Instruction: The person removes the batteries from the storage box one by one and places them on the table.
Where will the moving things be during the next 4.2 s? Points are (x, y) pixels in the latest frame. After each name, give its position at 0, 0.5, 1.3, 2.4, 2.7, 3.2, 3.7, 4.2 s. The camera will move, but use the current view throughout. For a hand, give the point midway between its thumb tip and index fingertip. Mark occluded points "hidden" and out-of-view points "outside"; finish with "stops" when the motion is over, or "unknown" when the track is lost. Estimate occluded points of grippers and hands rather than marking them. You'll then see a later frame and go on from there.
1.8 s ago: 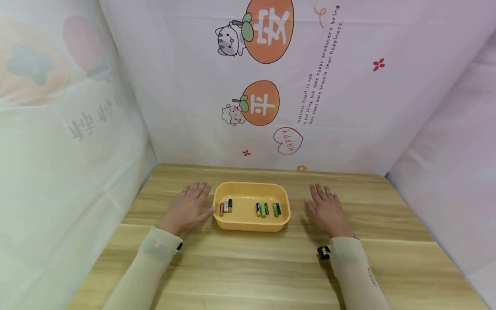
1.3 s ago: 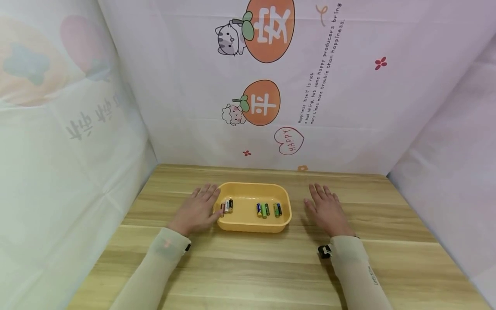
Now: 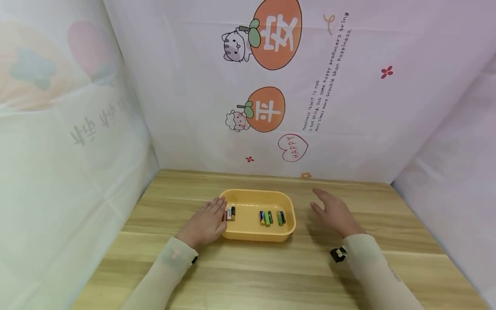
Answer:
black and blue battery: (283, 217) (283, 217) (283, 217) (274, 216) (270, 219) (266, 220) stops
blue and yellow battery: (262, 218) (262, 218) (262, 218) (257, 217) (250, 218) (239, 222) stops
light green battery: (267, 220) (267, 220) (267, 220) (263, 218) (258, 220) (255, 220) (244, 222) (244, 222)
right hand: (316, 197) (307, 202) (293, 200) (276, 206) (272, 208) (270, 210) (268, 216) (269, 220)

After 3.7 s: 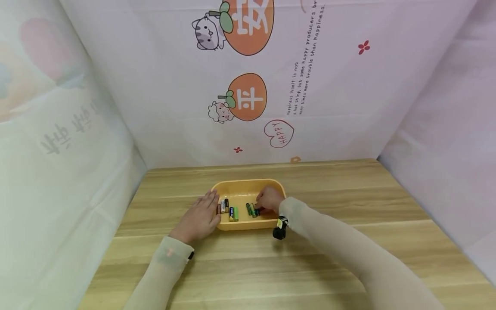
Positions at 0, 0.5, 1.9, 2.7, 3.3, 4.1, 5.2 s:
black and blue battery: (258, 210) (258, 211) (257, 203) (269, 198) (281, 193) (293, 194) (301, 200)
right hand: (260, 206) (261, 209) (256, 197) (269, 193) (281, 187) (294, 188) (304, 194)

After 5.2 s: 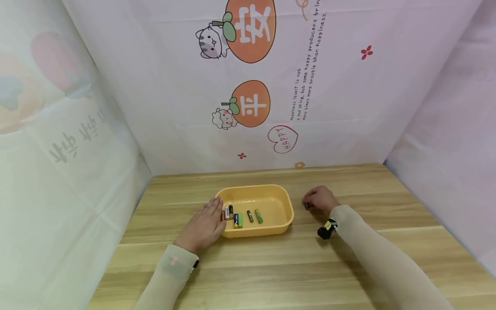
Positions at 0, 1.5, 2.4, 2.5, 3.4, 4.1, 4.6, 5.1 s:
right hand: (309, 200) (310, 201) (309, 190) (309, 189) (290, 183) (273, 192) (265, 199) (262, 207)

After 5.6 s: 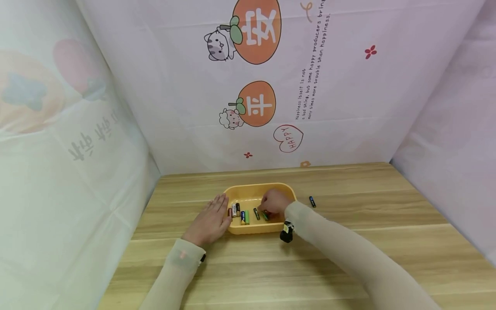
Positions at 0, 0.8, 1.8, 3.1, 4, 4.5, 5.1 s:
green battery: (265, 215) (267, 215) (269, 204) (288, 198) (304, 199) (311, 197) (315, 197)
right hand: (266, 211) (268, 213) (268, 198) (288, 190) (303, 190) (310, 189) (316, 190)

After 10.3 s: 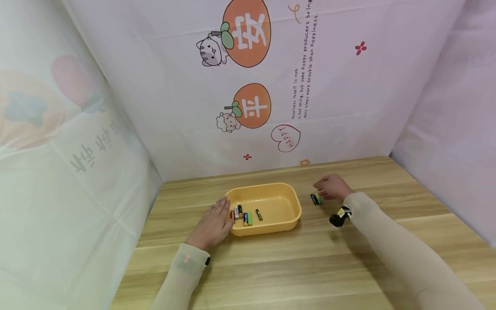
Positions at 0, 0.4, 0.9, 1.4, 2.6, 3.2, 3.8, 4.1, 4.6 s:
right hand: (319, 185) (313, 183) (302, 183) (291, 185) (270, 196) (265, 202) (263, 206) (263, 209) (263, 215)

